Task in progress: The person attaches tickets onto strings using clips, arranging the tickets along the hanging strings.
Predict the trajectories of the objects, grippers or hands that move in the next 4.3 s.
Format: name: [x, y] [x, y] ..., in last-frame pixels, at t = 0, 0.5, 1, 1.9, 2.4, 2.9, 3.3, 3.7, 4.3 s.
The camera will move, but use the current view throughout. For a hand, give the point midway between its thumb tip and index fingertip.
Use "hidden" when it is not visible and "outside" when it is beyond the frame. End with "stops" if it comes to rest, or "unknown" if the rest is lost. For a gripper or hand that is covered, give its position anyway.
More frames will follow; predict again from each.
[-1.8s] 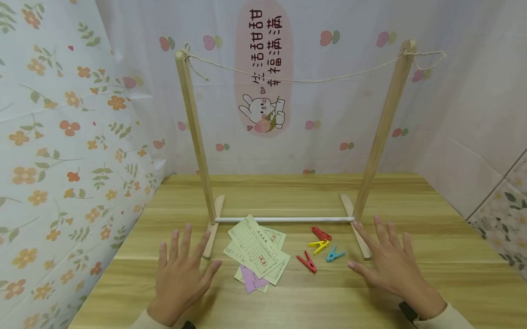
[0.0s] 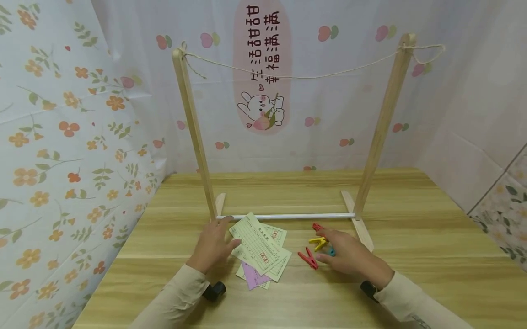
pale green ticket with red stamp: [256, 245] [257, 244] [257, 243] [259, 250] [259, 251] [254, 244] [253, 241] [251, 239] [250, 231]
red clothespin: [309, 259] [309, 259] [307, 257] [307, 256] [308, 254] [309, 251] [309, 248] [310, 244] [311, 236]
left hand: [239, 230] [244, 234] [244, 237] [245, 242] [245, 237] [241, 228] [241, 226] [243, 223] [242, 218]
right hand: [319, 245] [311, 255] [310, 261] [310, 259] [310, 256] [311, 253] [316, 254] [314, 251] [311, 240]

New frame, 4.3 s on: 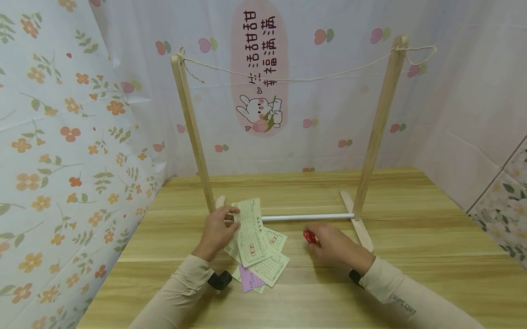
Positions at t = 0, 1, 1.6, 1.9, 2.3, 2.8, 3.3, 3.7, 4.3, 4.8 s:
pale green ticket with red stamp: [250, 232] [248, 222] [247, 216] [247, 215] [247, 212] [243, 207] [242, 206] [241, 202] [239, 197] [237, 191]
red clothespin: [310, 237] [308, 222] [308, 215] [307, 212] [306, 209] [305, 205] [300, 199] [298, 195] [293, 184] [288, 178]
left hand: [242, 220] [242, 213] [242, 211] [242, 211] [240, 206] [237, 203] [235, 200] [234, 196] [231, 192] [230, 186]
right hand: [311, 241] [308, 230] [306, 223] [306, 219] [304, 211] [303, 203] [299, 199] [297, 191] [292, 182] [288, 174]

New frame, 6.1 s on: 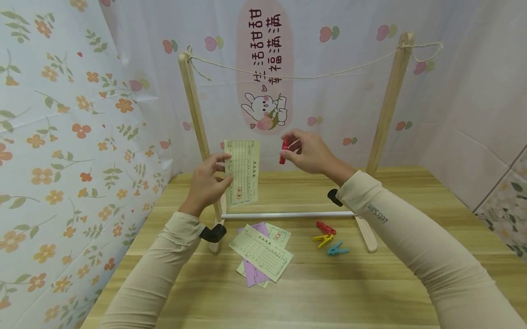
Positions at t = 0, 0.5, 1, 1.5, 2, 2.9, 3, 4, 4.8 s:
pale green ticket with red stamp: [242, 172] [240, 164] [240, 158] [239, 151] [237, 145] [230, 133] [230, 132] [222, 117] [223, 109]
red clothespin: [283, 152] [280, 143] [274, 134] [269, 126] [264, 117] [255, 101] [255, 100] [248, 73] [242, 56]
left hand: [233, 167] [231, 160] [230, 153] [229, 146] [227, 140] [218, 127] [217, 127] [209, 112] [209, 101]
right hand: [284, 147] [280, 138] [274, 130] [268, 121] [264, 111] [256, 92] [255, 92] [248, 61] [243, 44]

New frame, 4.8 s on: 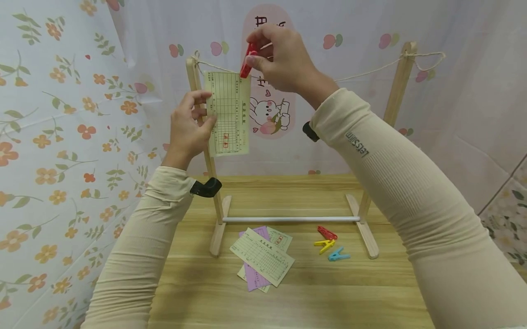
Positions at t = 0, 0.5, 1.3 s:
red clothespin: [248, 61] [244, 55] [231, 59]
right hand: [250, 50] [246, 43] [234, 45]

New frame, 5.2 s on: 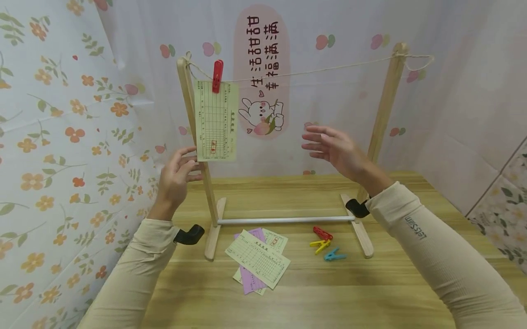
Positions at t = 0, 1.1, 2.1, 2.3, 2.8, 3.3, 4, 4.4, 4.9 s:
pale green ticket: [259, 259] [259, 259] [258, 260] [257, 261] [257, 259] [254, 255] [252, 246] [251, 242] [251, 234]
blue clothespin: [333, 255] [333, 255] [329, 254] [328, 254] [328, 253] [328, 252] [324, 250] [321, 245] [319, 240]
left hand: [196, 152] [241, 226] [244, 246] [242, 247] [238, 239] [240, 238] [243, 232] [242, 229] [244, 223]
right hand: [314, 132] [316, 217] [329, 254] [329, 254] [332, 257] [332, 255] [330, 251] [327, 246] [324, 240]

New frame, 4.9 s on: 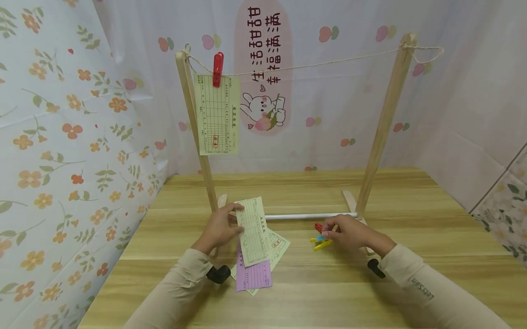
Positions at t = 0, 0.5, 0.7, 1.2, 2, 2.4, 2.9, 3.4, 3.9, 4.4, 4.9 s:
pale green ticket: [253, 231] [253, 226] [254, 222] [258, 213] [265, 204] [267, 195] [269, 189] [269, 183] [268, 175] [269, 168] [270, 162]
blue clothespin: [322, 238] [323, 232] [323, 229] [325, 223] [324, 213] [320, 208] [319, 200] [319, 192] [319, 180] [316, 169] [314, 157]
left hand: [246, 220] [246, 216] [248, 215] [252, 209] [257, 198] [259, 190] [260, 183] [260, 176] [259, 168] [260, 161] [260, 154]
right hand: [326, 237] [327, 230] [328, 228] [327, 222] [324, 211] [321, 204] [320, 196] [320, 186] [318, 173] [318, 159] [316, 148]

